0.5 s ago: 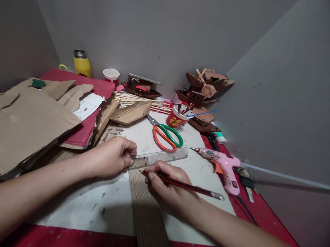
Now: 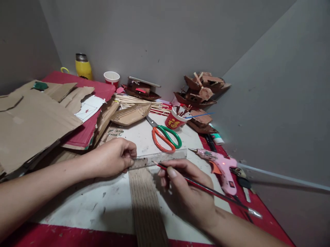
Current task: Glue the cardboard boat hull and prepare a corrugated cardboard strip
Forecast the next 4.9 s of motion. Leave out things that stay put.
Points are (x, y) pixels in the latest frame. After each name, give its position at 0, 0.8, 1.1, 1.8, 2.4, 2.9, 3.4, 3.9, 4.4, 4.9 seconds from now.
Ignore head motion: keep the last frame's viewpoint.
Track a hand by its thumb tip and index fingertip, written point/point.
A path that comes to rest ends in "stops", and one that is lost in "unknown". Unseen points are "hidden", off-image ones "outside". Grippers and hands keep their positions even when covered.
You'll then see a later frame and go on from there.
clear plastic ruler: (156, 158) (164, 158) (159, 150) stops
red and black pencil: (205, 188) (215, 198) (210, 189) (196, 183) (181, 176) (189, 175) (177, 174) (174, 175) stops
left hand: (132, 163)/(132, 167) (141, 169)/(137, 169) (137, 156)/(134, 161) (133, 156)/(132, 162) stops
right hand: (167, 169)/(162, 167) (172, 175)/(170, 170) (169, 167)/(169, 163) (160, 164)/(157, 162) (151, 165)/(146, 164) (154, 163)/(152, 163) (150, 166)/(145, 166) (149, 167)/(143, 167) stops

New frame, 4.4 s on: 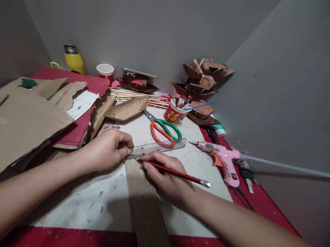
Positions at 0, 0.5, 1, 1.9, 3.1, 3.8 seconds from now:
clear plastic ruler: (155, 148) (156, 147) (156, 147) (154, 146) (157, 158) (156, 158)
red and black pencil: (173, 172) (173, 172) (173, 171) (194, 176) (193, 186) (191, 189)
left hand: (130, 151)/(129, 157) (130, 151)/(129, 157) (129, 151)/(128, 157) (129, 152)/(130, 158) (132, 164)/(131, 169) (130, 164)/(130, 168)
right hand: (145, 164)/(139, 162) (145, 164)/(138, 163) (145, 163)/(139, 162) (155, 163)/(150, 161) (155, 176)/(151, 179) (153, 177)/(152, 181)

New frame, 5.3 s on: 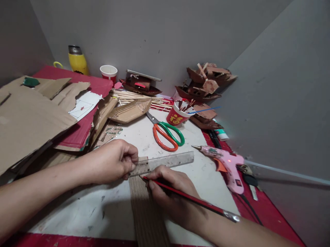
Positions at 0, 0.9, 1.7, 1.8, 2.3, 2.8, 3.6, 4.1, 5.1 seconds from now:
clear plastic ruler: (161, 163) (160, 164) (152, 154) (170, 148) (213, 148) outside (197, 213) (160, 193) (164, 195)
red and black pencil: (188, 197) (193, 194) (200, 194) (205, 193) (209, 196) outside (251, 240) outside outside
corrugated cardboard strip: (147, 210) (147, 210) (147, 210) (147, 210) (147, 210) (147, 210) (147, 210) (162, 244) (153, 240)
left hand: (133, 168)/(134, 173) (134, 168)/(133, 173) (143, 154)/(135, 151) (150, 176)/(142, 173) (125, 159)/(122, 148) (150, 163)/(144, 154) (177, 197)/(183, 175) (165, 202)/(166, 175) (161, 200)/(160, 171)
right hand: (153, 182)/(149, 186) (155, 183)/(153, 189) (171, 163)/(156, 156) (168, 166)/(155, 161) (183, 180)/(171, 173) unknown

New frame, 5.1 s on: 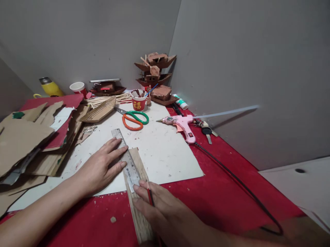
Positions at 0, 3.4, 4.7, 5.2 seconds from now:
red and black pencil: (151, 200) hidden (177, 168) (168, 142)
corrugated cardboard strip: (139, 200) hidden (146, 194) (146, 194)
left hand: (125, 163)/(127, 147) (130, 163)/(131, 143) (134, 165)/(131, 145) (135, 164)/(130, 147)

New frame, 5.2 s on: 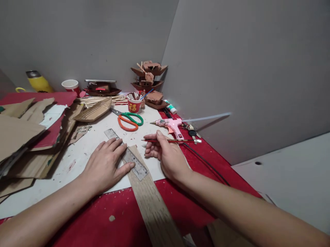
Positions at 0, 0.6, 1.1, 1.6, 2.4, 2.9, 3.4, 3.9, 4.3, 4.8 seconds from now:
clear plastic ruler: (127, 154) (128, 154) (129, 154) (128, 154) (128, 154) (128, 154) (128, 157) (125, 166) (120, 172) (121, 156)
red and black pencil: (165, 141) (172, 142) (164, 144) (156, 145) (158, 149) (165, 163) (182, 145) (151, 160) (158, 150) (157, 146)
corrugated cardboard strip: (150, 199) (150, 199) (150, 199) (150, 199) (150, 199) (150, 199) (150, 199) (140, 193) (143, 188) (141, 182)
left hand: (132, 162)/(127, 146) (133, 162)/(128, 144) (132, 164)/(128, 145) (134, 164)/(128, 146) (133, 164)/(128, 147) (134, 164)/(129, 147) (133, 169)/(127, 150) (121, 170)/(128, 156) (118, 171)/(118, 170) (124, 157)/(123, 145)
right hand: (157, 130)/(145, 138) (154, 133)/(147, 140) (142, 144)/(142, 145) (137, 145)/(137, 149) (141, 151)/(142, 156) (143, 158)/(149, 163) (150, 140)/(146, 146) (140, 155)/(134, 148) (142, 149)/(141, 145) (145, 143)/(143, 140)

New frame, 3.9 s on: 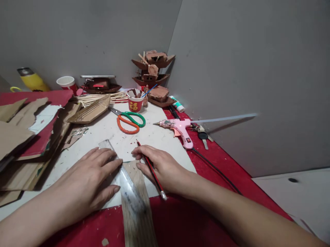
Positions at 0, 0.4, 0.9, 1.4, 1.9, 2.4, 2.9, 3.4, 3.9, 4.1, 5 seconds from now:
clear plastic ruler: (122, 178) (115, 186) (116, 166) (120, 169) (119, 171) (118, 172) (124, 162) (125, 158) (110, 187) (108, 188) (107, 191)
red and black pencil: (152, 171) (160, 160) (159, 154) (155, 159) (176, 153) (169, 146) (170, 147) (170, 149) (169, 150) (169, 149) (162, 152)
corrugated cardboard strip: (138, 209) (142, 205) (140, 197) stops
left hand: (116, 183)/(125, 166) (113, 185)/(112, 184) (119, 169)/(120, 152) (124, 172)/(125, 155) (124, 172)/(124, 155) (121, 170)/(122, 154) (125, 175)/(133, 157) (119, 172)/(132, 156) (120, 168)/(132, 156) stops
right hand: (139, 164)/(132, 156) (141, 159)/(140, 153) (145, 150)/(143, 146) (148, 151)/(141, 146) (153, 139)/(144, 134) (150, 136)/(140, 143) (150, 137)/(141, 143) (149, 138)/(140, 145) (149, 138)/(140, 145) (146, 142)/(141, 145) (142, 149)/(141, 152)

